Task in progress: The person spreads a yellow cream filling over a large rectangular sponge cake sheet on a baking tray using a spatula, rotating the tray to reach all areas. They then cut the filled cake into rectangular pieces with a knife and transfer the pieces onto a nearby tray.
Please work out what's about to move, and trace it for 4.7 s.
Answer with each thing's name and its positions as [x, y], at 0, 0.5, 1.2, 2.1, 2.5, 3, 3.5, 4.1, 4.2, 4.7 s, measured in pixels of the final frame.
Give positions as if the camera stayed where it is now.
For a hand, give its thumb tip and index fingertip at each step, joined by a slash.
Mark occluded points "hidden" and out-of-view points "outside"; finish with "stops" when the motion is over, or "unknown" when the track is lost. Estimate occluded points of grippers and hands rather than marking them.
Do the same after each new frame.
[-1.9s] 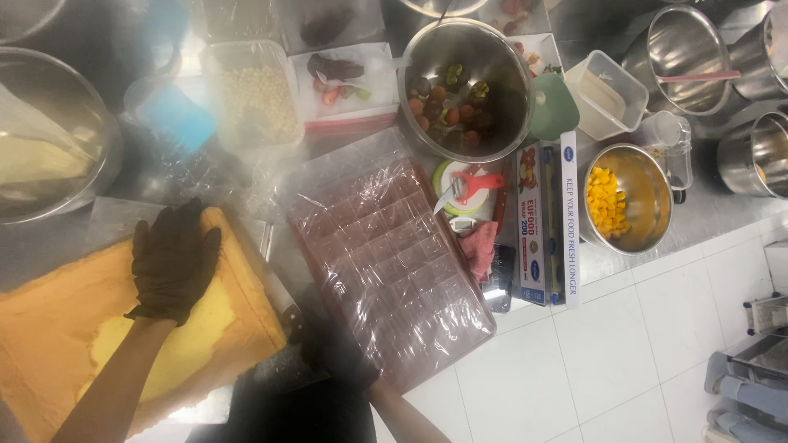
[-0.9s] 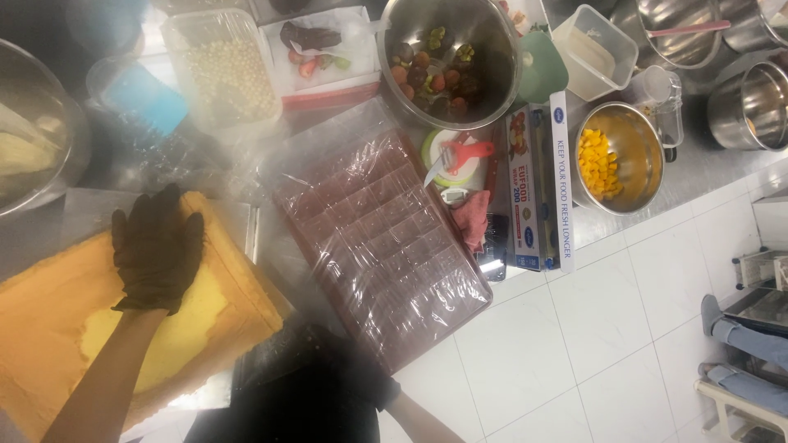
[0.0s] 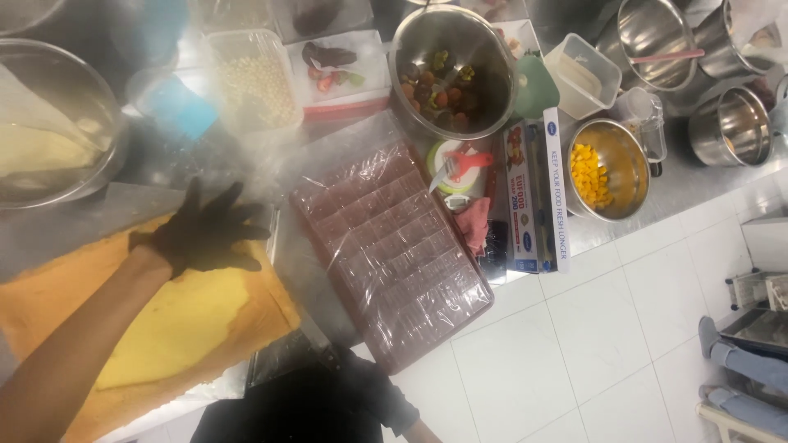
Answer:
long knife with wooden handle: [313, 333] [310, 324] [302, 309] [279, 285] [279, 285] [285, 283] [282, 284] [280, 288] [288, 292] [300, 302]
long strip of yellow sponge cake: hidden [298, 276] [290, 261] [282, 249] [284, 251] [285, 250] [284, 249] [283, 248] [282, 246] [287, 238]
left hand: [258, 263]/[269, 227] [261, 256]/[281, 246] [252, 247]/[273, 245] [252, 242]/[280, 230] [252, 241]/[284, 232] [252, 240]/[285, 228] [260, 239]/[281, 231] [247, 239]/[262, 232] [236, 233]/[241, 224] [257, 208]/[251, 203]
right hand: [324, 327]/[317, 320] [348, 363]/[335, 357] [326, 343]/[314, 335] [306, 302]/[289, 297] [303, 297]/[287, 295] [307, 297]/[297, 302] [304, 296]/[297, 287] [299, 302]/[289, 303] [307, 312]/[296, 315] [332, 358]/[324, 335]

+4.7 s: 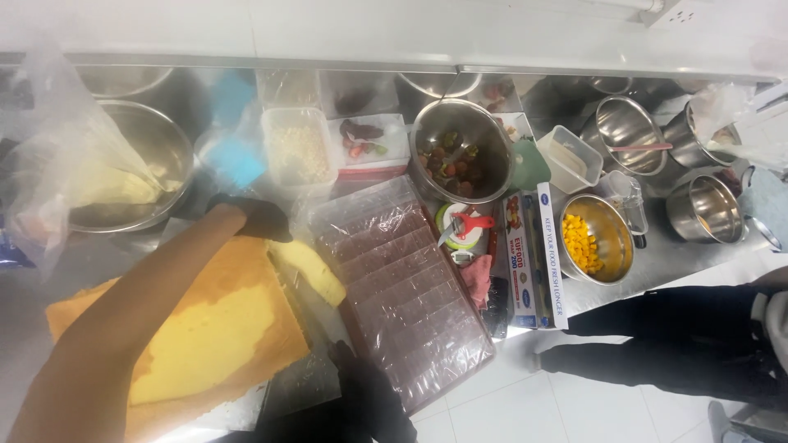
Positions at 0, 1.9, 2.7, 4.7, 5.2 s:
long knife with wooden handle: [323, 322] [373, 349] [369, 316] hidden hidden
long strip of yellow sponge cake: [309, 267] hidden [210, 325] [189, 321] [189, 320]
left hand: [287, 238]/[280, 235] [314, 273]/[311, 260] [145, 350]/[139, 313] [246, 295]/[237, 279] [246, 296]/[234, 279]
right hand: [348, 377]/[342, 354] [401, 391]/[393, 409] [391, 355]/[377, 380] unknown

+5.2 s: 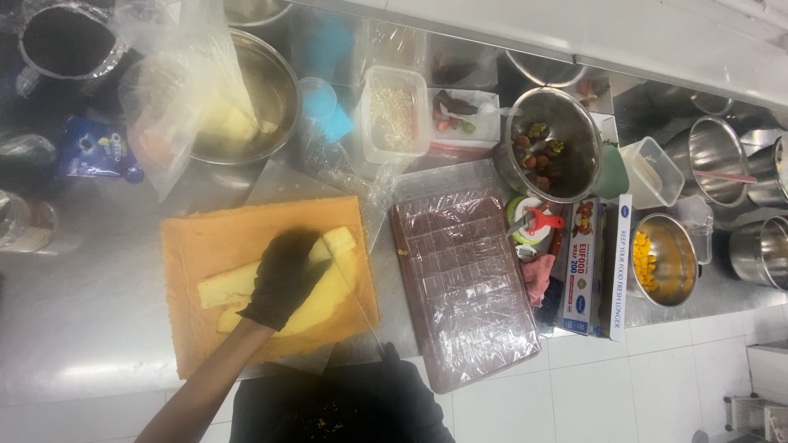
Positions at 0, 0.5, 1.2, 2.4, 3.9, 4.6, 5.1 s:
long knife with wooden handle: hidden [381, 313] [378, 317] [354, 304] hidden [384, 305] [358, 302]
long strip of yellow sponge cake: [271, 272] [263, 273] [276, 268] [274, 272] [296, 261] [308, 248] [309, 251]
left hand: [325, 260]/[316, 241] [313, 266]/[307, 236] [315, 271]/[305, 232] [321, 259]/[303, 216] [303, 277]/[285, 224] [322, 263]/[319, 232] [320, 268]/[302, 213]

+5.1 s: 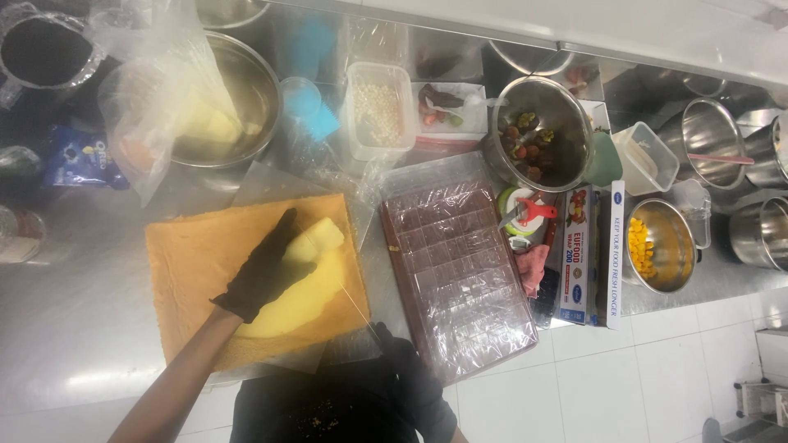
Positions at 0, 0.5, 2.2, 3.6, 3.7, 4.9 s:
left hand: [311, 267]/[291, 212] [308, 263]/[289, 209] [300, 261]/[267, 200] [300, 250]/[295, 240] [299, 249]/[295, 240] [292, 239]/[300, 240]
right hand: [393, 351]/[381, 334] [397, 349]/[384, 344] [379, 389]/[377, 345] [388, 349]/[384, 351] [390, 336]/[389, 355] [390, 342]/[378, 333]

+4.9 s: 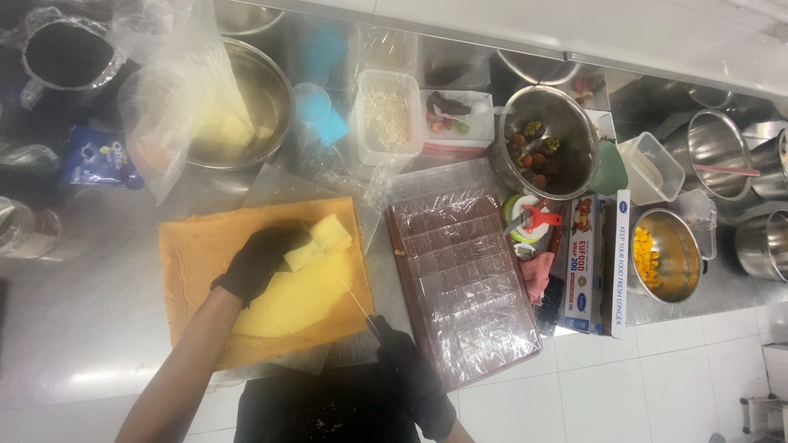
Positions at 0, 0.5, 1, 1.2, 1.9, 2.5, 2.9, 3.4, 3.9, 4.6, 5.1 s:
long knife with wooden handle: [353, 297] [352, 295] [346, 294] [345, 308] [302, 293] [286, 303] stops
flat rectangular sponge cake piece: hidden hidden [288, 263] [279, 276] [214, 270] [260, 290] [288, 293] stops
clear plastic wrap sheet: [463, 273] [463, 273] [463, 273] [463, 273] [463, 273] [463, 273] [463, 273] [480, 283] [476, 280] [472, 274] [504, 283]
left hand: [297, 238]/[305, 240] [293, 242]/[305, 237] [283, 251]/[294, 252] [269, 260]/[284, 254] [211, 271]/[220, 253] [248, 293]/[250, 269] [403, 259]/[396, 237] [421, 211]/[411, 206] [409, 213]/[406, 212] [423, 206]/[425, 205] [488, 233]/[494, 240]
right hand: [392, 344]/[380, 335] [384, 352]/[378, 324] [378, 350]/[373, 319] [378, 373]/[371, 340] [355, 358]/[351, 335] [407, 343]/[421, 330] [524, 363]/[543, 349] [532, 370]/[547, 350] [541, 365]/[513, 357] [522, 361]/[512, 353] [537, 366]/[537, 350]

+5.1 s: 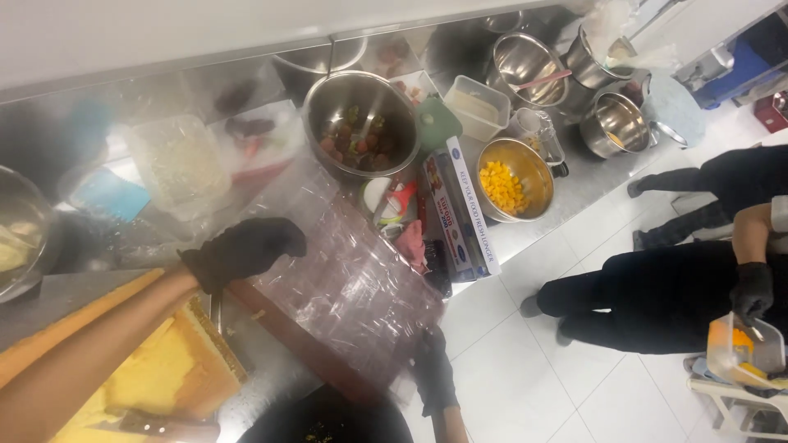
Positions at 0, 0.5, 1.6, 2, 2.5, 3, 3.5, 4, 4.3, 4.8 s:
clear plastic wrap sheet: [345, 281] [409, 296] [369, 271] [370, 271] [359, 282] [369, 276] [369, 279] [361, 274] [368, 261] [367, 266]
plastic wrap box: [461, 213] [461, 213] [461, 213] [461, 213] [461, 213] [466, 206] [475, 209] [467, 216] [477, 200] [471, 208]
left hand: [283, 247]/[295, 250] [297, 294]/[303, 306] [319, 340]/[320, 333] [314, 338]/[317, 335] [313, 387]/[313, 386] [330, 333]/[324, 335] [311, 338]/[300, 339] [301, 327]/[292, 317] [308, 311]/[294, 304] [296, 355]/[301, 355]
right hand: [420, 340]/[424, 322] [524, 287]/[528, 261] [318, 281]/[305, 257] [307, 262]/[317, 260] [395, 229]/[398, 214] [466, 229]/[465, 221] [469, 235]/[472, 217] [447, 253]/[445, 233] [468, 219]/[449, 220] [332, 337]/[338, 307]

